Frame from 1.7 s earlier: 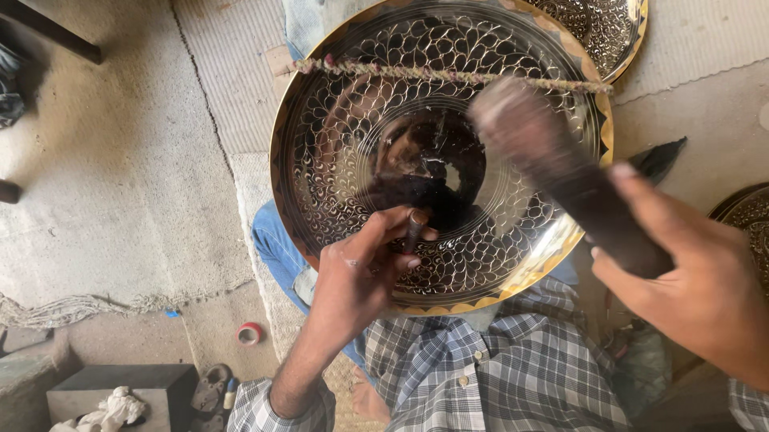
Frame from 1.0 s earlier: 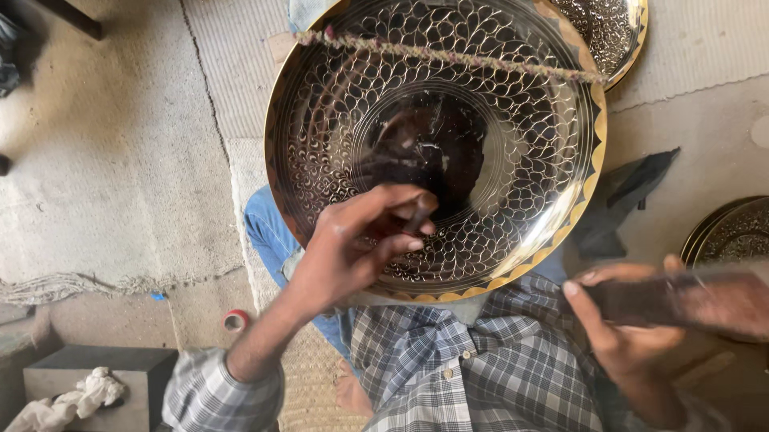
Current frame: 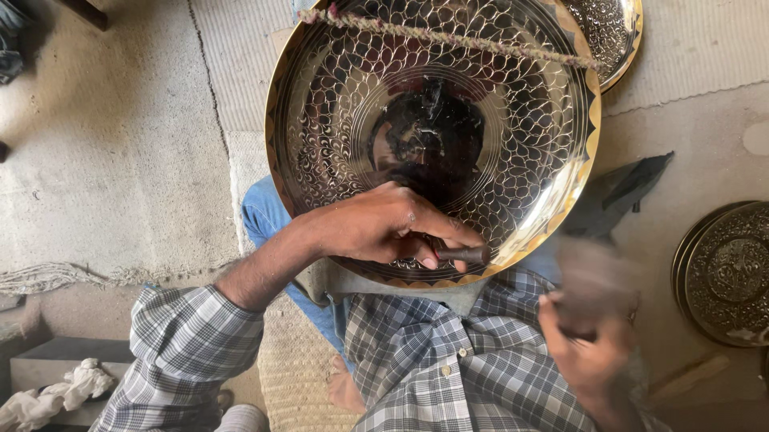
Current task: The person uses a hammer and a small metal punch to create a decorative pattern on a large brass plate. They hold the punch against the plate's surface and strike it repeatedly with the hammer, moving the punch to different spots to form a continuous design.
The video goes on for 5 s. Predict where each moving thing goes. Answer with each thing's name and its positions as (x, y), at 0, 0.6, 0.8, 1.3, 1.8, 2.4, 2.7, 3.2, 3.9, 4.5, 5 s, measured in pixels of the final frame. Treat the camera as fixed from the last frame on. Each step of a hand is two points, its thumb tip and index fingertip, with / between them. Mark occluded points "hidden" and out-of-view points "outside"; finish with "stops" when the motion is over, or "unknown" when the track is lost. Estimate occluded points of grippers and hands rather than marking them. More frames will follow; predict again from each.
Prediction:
dark wooden mallet: (589, 288) (579, 262) (578, 266) (557, 252) (542, 255) (530, 264) (561, 263) (670, 317) (547, 254) (545, 257) (593, 249)
small metal punch: (461, 254) (462, 241) (462, 241) (465, 245) (466, 247) (463, 252) (463, 235) (464, 244) (463, 236) stops
left hand: (437, 262)/(480, 246) (443, 252)/(487, 225) (440, 253)/(482, 225) (435, 247)/(485, 227) (438, 254)/(482, 234) (431, 258)/(474, 238) (431, 244)/(476, 222) (426, 253)/(477, 228) (448, 249)/(478, 220) (447, 255)/(480, 221) (441, 252)/(480, 221)
right hand: (548, 304)/(574, 286) (544, 296)/(580, 267) (548, 293)/(568, 264) (546, 299)/(573, 253) (549, 302)/(579, 252) (551, 302)/(584, 257) (548, 302)/(585, 257) (589, 291)/(615, 290) (560, 299)/(605, 245) (552, 305)/(593, 243) (553, 313)/(589, 251)

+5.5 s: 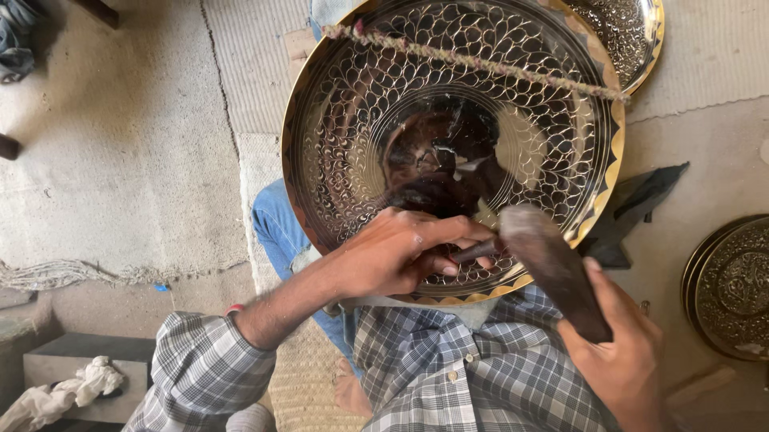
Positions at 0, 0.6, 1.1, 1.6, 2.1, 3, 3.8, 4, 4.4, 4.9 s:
dark wooden mallet: (554, 269) (647, 262) (556, 230) (711, 174) (536, 221) (572, 193) (577, 191) (548, 210) (552, 197) (570, 153)
small metal punch: (476, 251) (456, 230) (457, 234) (452, 225) (447, 232) (454, 223) (455, 223) (432, 210) (443, 219) (447, 221)
left hand: (448, 263)/(485, 239) (449, 255)/(457, 213) (446, 251)/(466, 219) (448, 249)/(450, 212) (444, 240)/(450, 214) (446, 241)/(454, 211) (446, 246)/(457, 214) (438, 236)/(437, 199) (449, 235)/(449, 196) (444, 243)/(447, 209)
right hand: (563, 321)/(600, 264) (579, 293)/(635, 259) (589, 288)/(601, 215) (619, 253)/(706, 193) (596, 262)/(595, 195) (602, 266)/(592, 187) (611, 262)/(580, 196) (609, 268)/(588, 194) (625, 243)/(612, 174) (616, 237)/(587, 153)

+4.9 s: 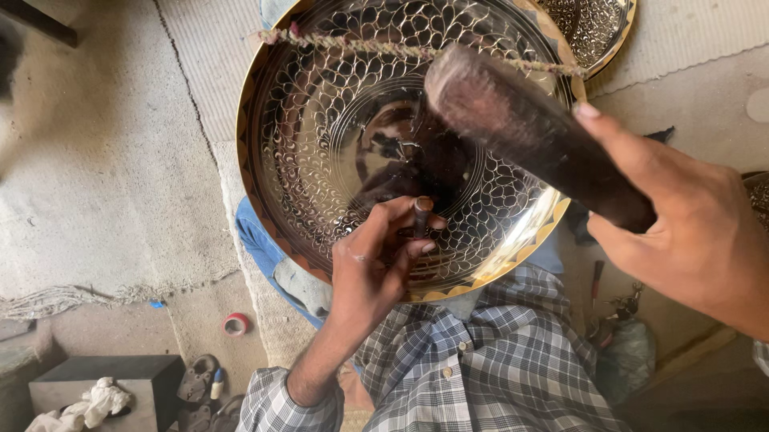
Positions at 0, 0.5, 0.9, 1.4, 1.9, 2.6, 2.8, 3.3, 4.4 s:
dark wooden mallet: (537, 137) (564, 120) (505, 162) (491, 199) (508, 161) (502, 197) (575, 188) (621, 188) (517, 191)
small metal punch: (422, 218) (405, 217) (408, 219) (403, 229) (412, 218) (396, 223) (372, 212) (413, 219) (420, 218)
left hand: (421, 241)/(420, 206) (423, 234)/(402, 205) (426, 230)/(410, 198) (419, 235)/(403, 200) (416, 236)/(408, 203) (410, 233)/(400, 201) (392, 231)/(374, 196) (417, 236)/(420, 202) (417, 239)/(420, 205)
right hand: (592, 218)/(553, 135) (605, 205)/(629, 113) (574, 213)/(534, 147) (580, 219)/(529, 156) (581, 219)/(530, 152) (576, 229)/(539, 165) (575, 234)/(594, 180) (562, 250)/(597, 220) (567, 243)/(559, 167)

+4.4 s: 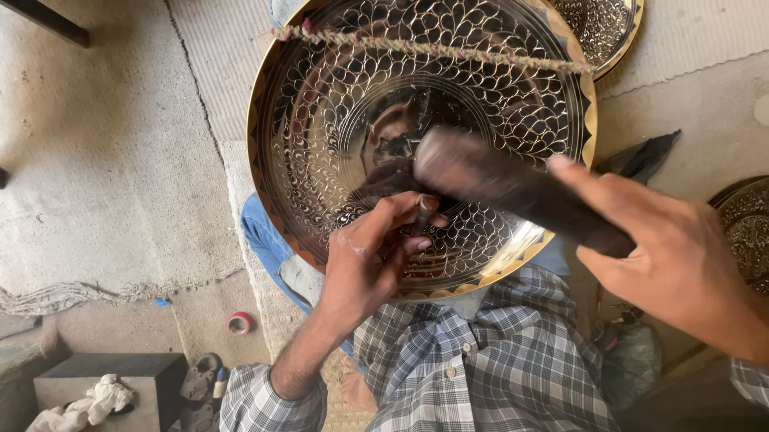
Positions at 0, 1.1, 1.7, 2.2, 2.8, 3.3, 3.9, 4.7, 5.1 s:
dark wooden mallet: (523, 190) (516, 202) (517, 202) (529, 189) (545, 159) (524, 160) (521, 173) (544, 152) (550, 155)
small metal punch: (424, 216) (424, 226) (420, 225) (409, 205) (410, 206) (416, 207) (419, 209) (425, 208) (427, 209)
left hand: (421, 237)/(424, 202) (423, 240)/(427, 208) (421, 234)/(431, 203) (415, 228)/(412, 191) (415, 223)/(416, 190) (423, 228)/(418, 191) (424, 227)/(420, 191) stops
right hand: (572, 243)/(565, 165) (598, 232)/(547, 186) (586, 231)/(554, 177) (603, 225)/(581, 172) (584, 221)/(603, 134) (576, 223)/(564, 136) (579, 219)/(565, 137) (582, 214)/(581, 123) (584, 210)/(582, 121)

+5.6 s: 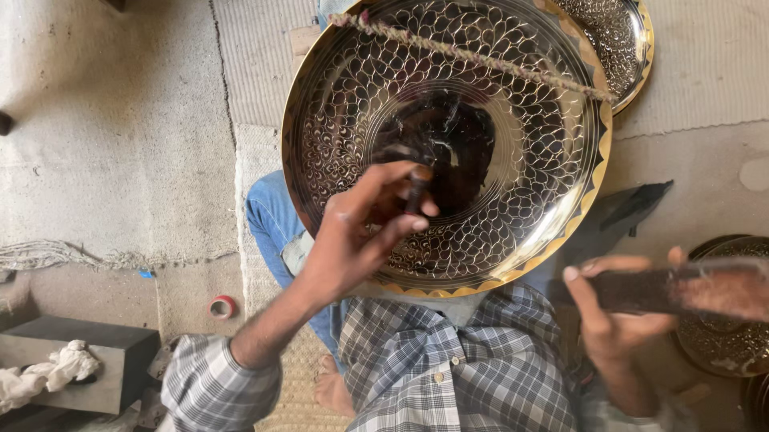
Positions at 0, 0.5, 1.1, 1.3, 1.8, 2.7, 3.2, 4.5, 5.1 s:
dark wooden mallet: (667, 290) (665, 296) (684, 393) (558, 309) (641, 323) (610, 291) (546, 285) (667, 302) (644, 278)
small metal punch: (416, 192) (483, 249) (483, 289) (482, 290) (486, 281) (488, 279) (480, 279) (487, 262) (488, 250)
left hand: (417, 218)/(422, 171) (456, 273)/(495, 236) (456, 298)/(505, 282) (453, 298)/(504, 285) (457, 295)/(510, 272) (452, 280)/(506, 269) (462, 293)/(500, 286) (467, 273)/(511, 252) (466, 266)/(502, 242)
right hand: (576, 271)/(659, 240) (567, 309)/(595, 290) (618, 373)/(723, 358) (558, 338)/(594, 317) (574, 334)/(639, 308) (564, 319)/(593, 292) (568, 324)/(582, 283) (577, 310)/(682, 297) (560, 302)/(596, 300)

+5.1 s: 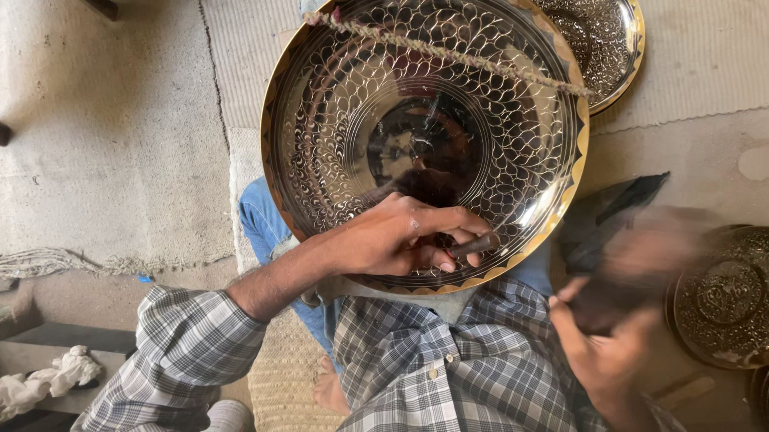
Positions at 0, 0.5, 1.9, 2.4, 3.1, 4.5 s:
dark wooden mallet: (634, 271) (543, 249) (535, 252) (598, 244) (634, 233) (520, 224)
small metal punch: (473, 245) (473, 246) (469, 251) (459, 223) (465, 223) (454, 231)
left hand: (452, 262)/(488, 236) (451, 255)/(491, 232) (454, 262)/(479, 252) (451, 243)/(475, 204) stops
right hand: (551, 298)/(587, 294) (560, 292)/(587, 246) (558, 286)/(576, 247) (536, 283)/(596, 250) (568, 283)/(590, 259) (563, 257)/(562, 207)

